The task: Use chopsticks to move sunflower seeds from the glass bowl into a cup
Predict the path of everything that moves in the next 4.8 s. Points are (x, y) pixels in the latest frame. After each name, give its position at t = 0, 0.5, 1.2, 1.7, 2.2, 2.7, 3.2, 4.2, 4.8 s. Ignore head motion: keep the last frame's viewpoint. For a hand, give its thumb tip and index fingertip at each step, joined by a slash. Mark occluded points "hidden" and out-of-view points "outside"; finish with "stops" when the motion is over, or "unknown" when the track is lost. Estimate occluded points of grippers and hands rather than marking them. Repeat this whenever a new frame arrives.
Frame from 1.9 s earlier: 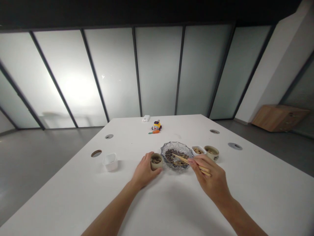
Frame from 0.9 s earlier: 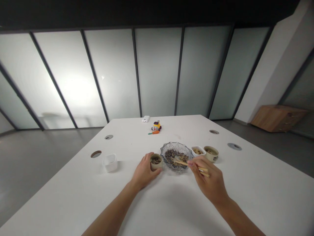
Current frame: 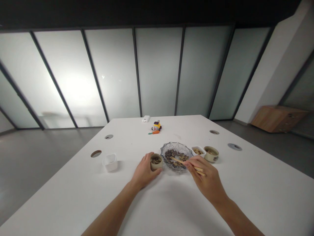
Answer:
right hand: (187, 163)/(185, 168) (185, 165)/(184, 168) (190, 163)/(186, 167) (192, 159)/(192, 167) (193, 159)/(192, 166) (197, 160)/(191, 165) (194, 158)/(192, 163) (185, 162)/(184, 166) (184, 164)/(183, 167)

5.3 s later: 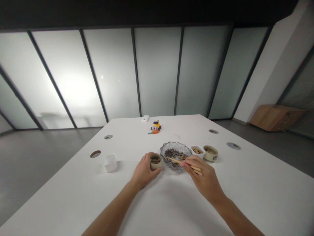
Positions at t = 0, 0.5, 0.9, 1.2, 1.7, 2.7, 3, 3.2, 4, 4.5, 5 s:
right hand: (184, 164)/(182, 167) (186, 162)/(184, 166) (190, 160)/(187, 164) (189, 164)/(186, 167) (186, 161)/(185, 166) (185, 162)/(183, 165) (185, 162)/(184, 165) (185, 162)/(184, 165) (185, 163)/(183, 167) (189, 162)/(185, 165) (193, 159)/(191, 165)

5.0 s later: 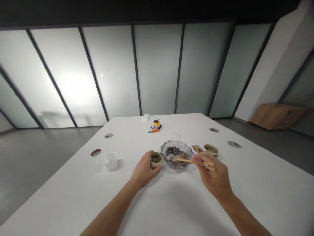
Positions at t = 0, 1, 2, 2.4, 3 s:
right hand: (195, 157)/(194, 163) (191, 159)/(189, 162) (189, 160)/(188, 166) (193, 158)/(191, 163) (197, 155)/(196, 160)

